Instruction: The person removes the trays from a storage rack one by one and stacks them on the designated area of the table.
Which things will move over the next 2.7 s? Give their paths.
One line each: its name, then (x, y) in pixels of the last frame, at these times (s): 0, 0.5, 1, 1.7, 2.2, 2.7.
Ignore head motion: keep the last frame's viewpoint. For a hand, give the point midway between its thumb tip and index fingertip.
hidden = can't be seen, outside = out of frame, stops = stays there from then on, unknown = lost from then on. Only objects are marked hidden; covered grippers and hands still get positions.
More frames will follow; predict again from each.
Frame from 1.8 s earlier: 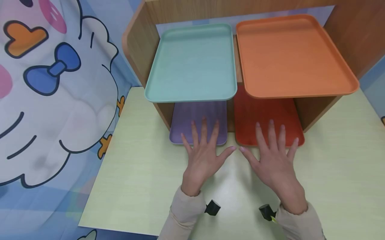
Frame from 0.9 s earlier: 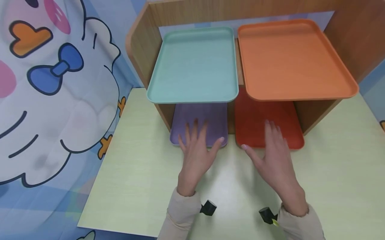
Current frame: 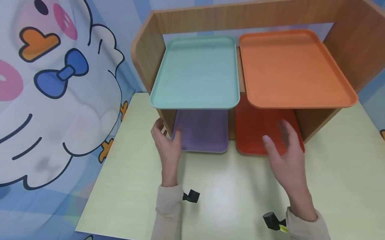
left hand: (171, 123) (164, 116) (163, 111) stops
right hand: (267, 128) (279, 121) (288, 110) (293, 103) (294, 101) (298, 108)

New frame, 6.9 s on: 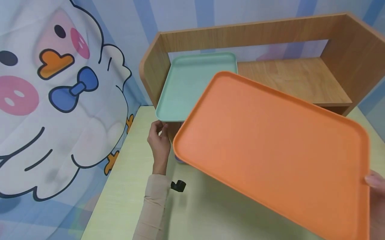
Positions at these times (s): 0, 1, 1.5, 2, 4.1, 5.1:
orange tray: (277, 156) (264, 179) (260, 186) (257, 192) (253, 201) (239, 206)
right hand: (341, 167) (332, 179) (326, 183) (317, 186) (297, 195) (281, 203)

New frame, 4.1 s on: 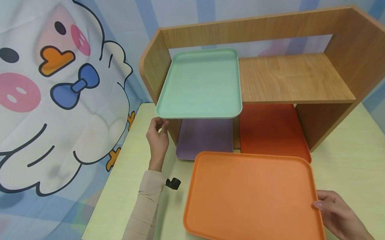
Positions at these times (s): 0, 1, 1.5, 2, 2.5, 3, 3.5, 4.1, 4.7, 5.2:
orange tray: (253, 199) (239, 203) (237, 203) (236, 203) (235, 203) stops
right hand: (298, 193) (282, 200) unknown

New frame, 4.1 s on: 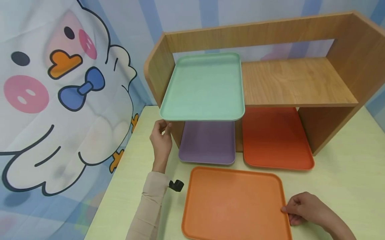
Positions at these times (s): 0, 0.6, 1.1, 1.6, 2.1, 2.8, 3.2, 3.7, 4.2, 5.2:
mint green tray: (205, 87) (205, 87) (205, 87) (205, 87) (205, 87) (205, 87) (205, 87) (205, 88) (206, 88) (212, 100)
right hand: (277, 205) (276, 181) (271, 162) (256, 150) (243, 140) (228, 127) (219, 121) (216, 117) (216, 116) (235, 127)

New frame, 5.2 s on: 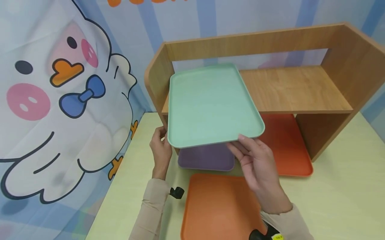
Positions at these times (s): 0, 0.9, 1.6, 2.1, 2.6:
mint green tray: (211, 105) (229, 118) (238, 133) (242, 152) (243, 167)
right hand: (234, 132) (264, 151) (287, 162) (300, 171) (308, 181)

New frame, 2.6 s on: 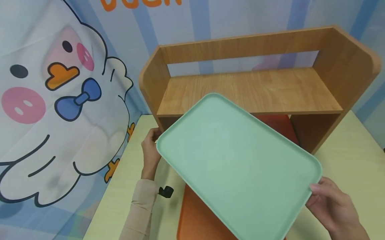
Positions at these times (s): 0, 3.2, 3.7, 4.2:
mint green tray: (238, 168) (235, 209) (232, 210) (230, 211)
right hand: (300, 181) (282, 195) unknown

